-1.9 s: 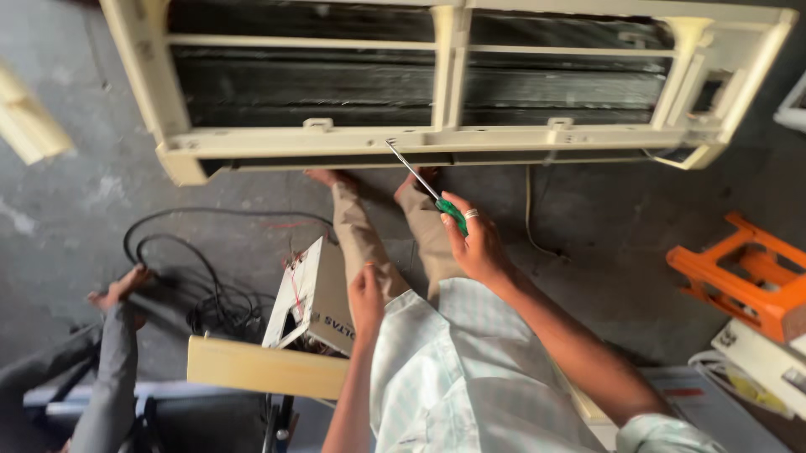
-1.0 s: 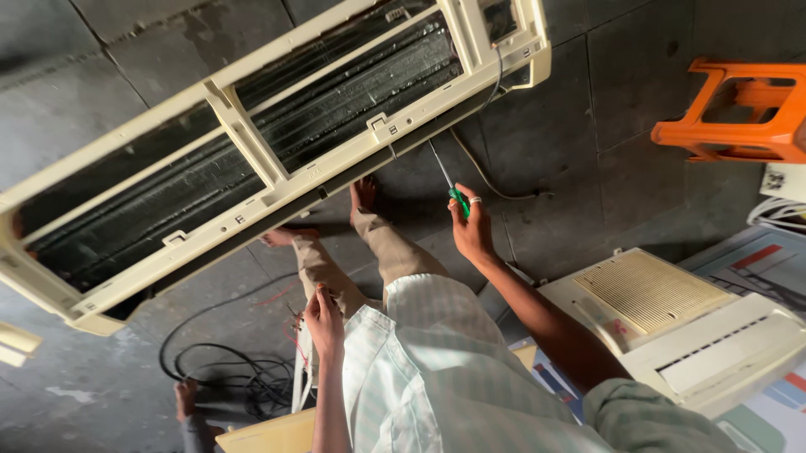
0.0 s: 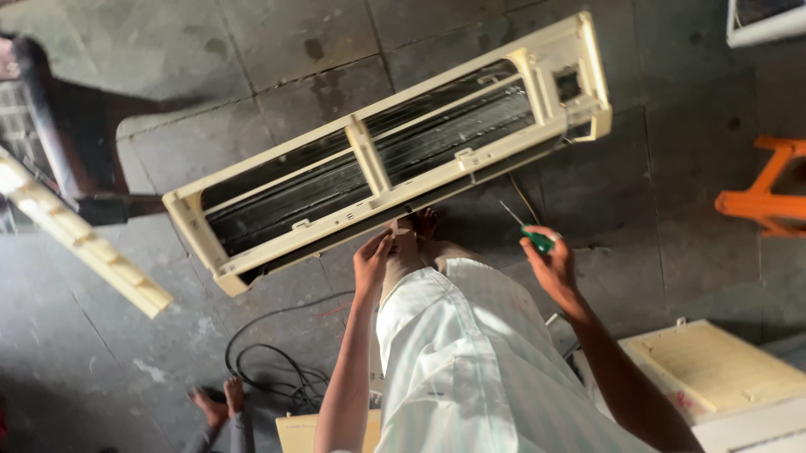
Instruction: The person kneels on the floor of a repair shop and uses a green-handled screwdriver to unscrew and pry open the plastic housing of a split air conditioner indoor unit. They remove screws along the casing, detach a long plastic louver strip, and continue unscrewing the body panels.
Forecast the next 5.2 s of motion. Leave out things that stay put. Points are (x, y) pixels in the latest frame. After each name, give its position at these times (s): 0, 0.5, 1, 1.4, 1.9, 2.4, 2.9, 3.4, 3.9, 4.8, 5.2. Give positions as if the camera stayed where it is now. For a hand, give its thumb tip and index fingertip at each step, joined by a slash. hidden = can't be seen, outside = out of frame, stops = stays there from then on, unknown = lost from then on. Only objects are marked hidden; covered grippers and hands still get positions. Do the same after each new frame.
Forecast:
green-handled screwdriver: (525, 229) (504, 261) (526, 288) (522, 264) (576, 183) (587, 152) (619, 142) (668, 142) (585, 198) (566, 232) (564, 232)
left hand: (389, 233)/(394, 225) (416, 259)/(429, 252) (436, 293)/(449, 280) (433, 255)/(443, 246) (420, 211)/(429, 209) (510, 209)/(517, 207) (534, 190)/(530, 186) (537, 179)/(534, 166) (479, 207)/(488, 197) (498, 199)/(495, 193) (498, 202)/(494, 192)
right hand: (523, 240)/(525, 229) (557, 249)/(527, 252) (580, 278)/(553, 279) (568, 264)/(553, 262) (563, 204)/(573, 192) (575, 172)/(588, 154) (629, 151)/(628, 144) (756, 100)/(699, 129) (621, 199)/(602, 198) (540, 113)/(548, 114) (535, 108)/(544, 104)

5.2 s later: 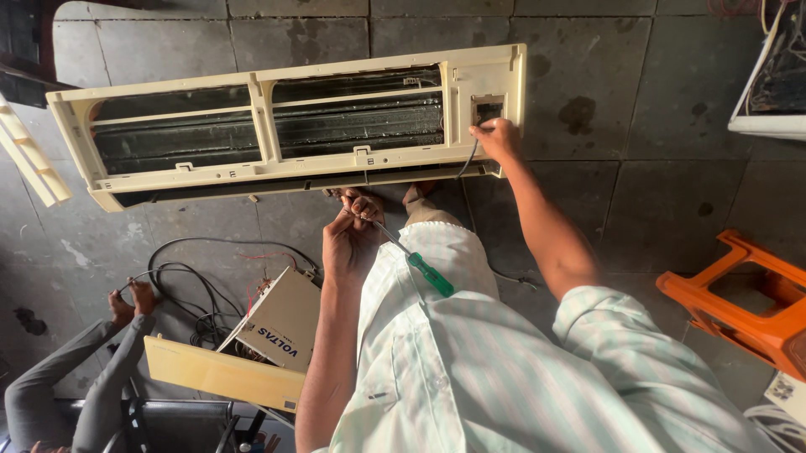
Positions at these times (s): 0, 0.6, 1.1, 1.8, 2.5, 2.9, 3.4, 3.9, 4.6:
green-handled screwdriver: (409, 255) (409, 250) (402, 244) (400, 241) (407, 244) (411, 246) (408, 251) (411, 251) (410, 267)
short grey connector wire: (474, 150) (475, 148) (478, 146) (478, 147) (477, 150) (480, 152) (481, 156) (483, 154) (501, 131)
left hand: (352, 204)/(350, 193) (344, 194)/(347, 190) (330, 190)/(336, 185) (334, 188)/(335, 182) (343, 192)/(343, 184) (352, 193)/(351, 185) (345, 198)/(344, 193) (348, 200)/(347, 198) (357, 210)/(357, 201)
right hand: (458, 120)/(472, 119) (469, 115)/(479, 120) (474, 113)/(480, 122) (469, 125)/(474, 134) (469, 124)/(473, 130) (473, 128)/(478, 133) (474, 126)/(481, 128) (459, 126)/(472, 126) (493, 113)/(505, 116)

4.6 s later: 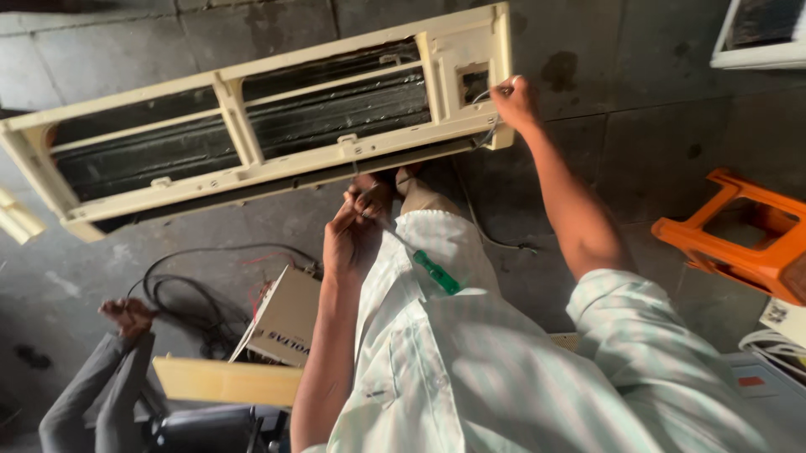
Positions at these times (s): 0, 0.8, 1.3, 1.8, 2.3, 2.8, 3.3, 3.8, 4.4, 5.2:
green-handled screwdriver: (417, 254) (388, 253) (438, 202) (463, 171) (468, 167) (469, 167) (471, 166) (463, 180) (432, 220) (431, 246)
short grey connector wire: (491, 96) (480, 100) (491, 108) (492, 110) (489, 117) (486, 116) (486, 103) (474, 93) (480, 96) (488, 100)
left hand: (353, 202)/(352, 193) (323, 205)/(339, 193) (410, 163)/(412, 157) (436, 156)/(439, 159) (442, 155)/(445, 161) (442, 153)/(446, 159) (438, 150)/(442, 158) (435, 162)/(439, 167) (408, 193)/(413, 193) (396, 206)/(400, 204)
right hand: (482, 77)/(494, 78) (478, 83)/(491, 100) (486, 125)/(490, 121) (483, 144)/(494, 133) (481, 152)/(489, 141) (479, 151)/(484, 143) (473, 143)/(479, 128) (471, 127)/(478, 125) (475, 117)/(485, 118) (494, 164)/(497, 170)

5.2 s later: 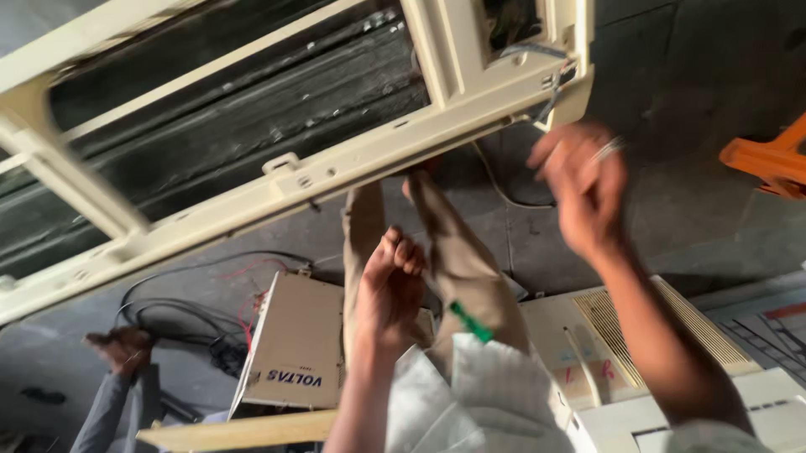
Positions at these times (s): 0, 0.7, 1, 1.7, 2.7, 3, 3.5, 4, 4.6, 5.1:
green-handled screwdriver: (456, 307) (524, 325) (566, 347) (571, 330) (430, 244) (401, 202) (385, 180) (381, 166) (373, 156) (379, 153)
left hand: (388, 246)/(395, 239) (362, 300)/(379, 273) (349, 317)/(364, 277) (349, 346)/(368, 308) (353, 161)/(372, 126) (364, 154)/(385, 133) (368, 151)/(387, 143) (354, 168)/(311, 141) (319, 157)/(302, 108) (234, 140)/(311, 108)
right hand: (552, 157)/(555, 164) (579, 352)/(558, 309) (623, 376)/(597, 317) (649, 364)/(614, 304) (448, 258)/(447, 229) (420, 225)/(419, 195) (411, 207)/(412, 187) (383, 184)/(406, 145) (362, 164)/(418, 166) (371, 153)/(418, 165)

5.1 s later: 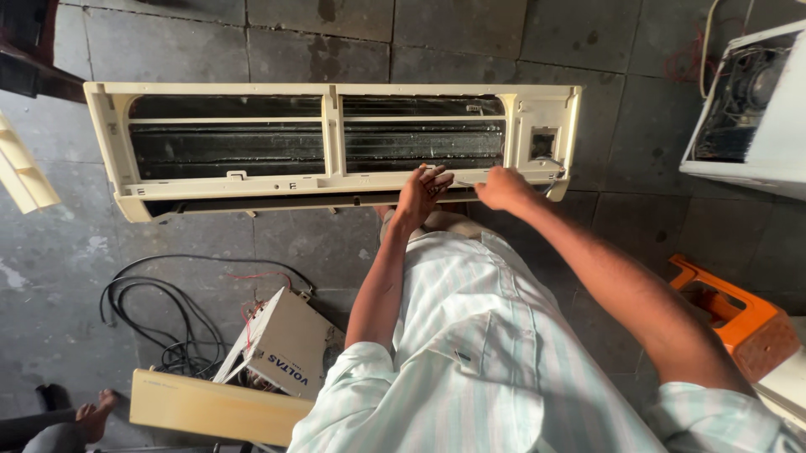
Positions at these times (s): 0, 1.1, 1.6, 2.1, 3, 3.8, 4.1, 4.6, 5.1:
left hand: (426, 153)/(454, 155) (417, 170)/(439, 166) (411, 173)/(432, 174) (399, 163)/(415, 182) (402, 158)/(410, 181) (402, 160)/(411, 181) (402, 158)/(407, 177) (403, 157)/(408, 169) (404, 157)/(407, 170)
right hand: (471, 183)/(488, 196) (473, 199)/(488, 188) (479, 195)/(481, 185) (473, 196)/(484, 190) (470, 188)/(485, 185) (469, 193)/(473, 192) (466, 183)/(471, 182) (469, 181)/(475, 177) (465, 182)/(471, 190)

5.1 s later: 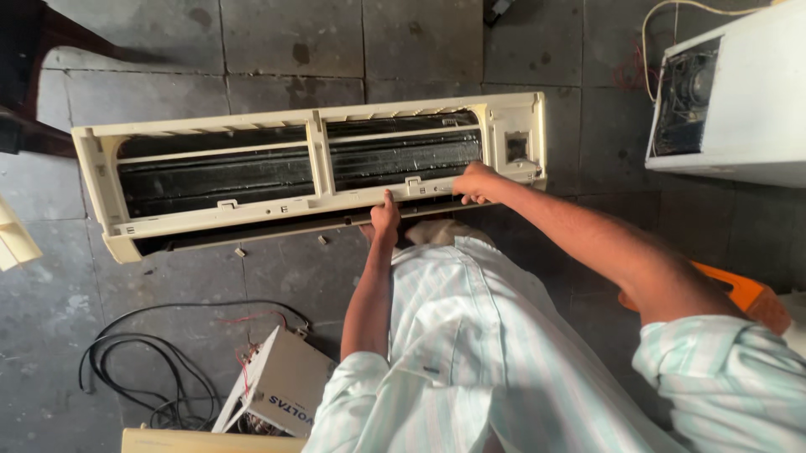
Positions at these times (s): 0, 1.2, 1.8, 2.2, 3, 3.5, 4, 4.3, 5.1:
green-handled screwdriver: (453, 191) (460, 204) (499, 238) (490, 251) (442, 346) (390, 367) (335, 312) (327, 302) (290, 229)
left hand: (389, 171)/(393, 186) (393, 185)/(403, 190) (456, 176)/(460, 174) (444, 185)/(461, 176) (375, 285)/(387, 290) (318, 305)/(333, 301) (280, 266)/(289, 268) (265, 276)/(271, 268) (276, 220)/(274, 206)
right hand: (449, 188)/(456, 195) (454, 202)/(462, 202) (502, 253)/(498, 244) (495, 271)/(490, 255) (453, 365)/(445, 342) (398, 385)/(398, 360) (347, 327)/(346, 319) (334, 316)/(339, 305) (294, 237)/(296, 232)

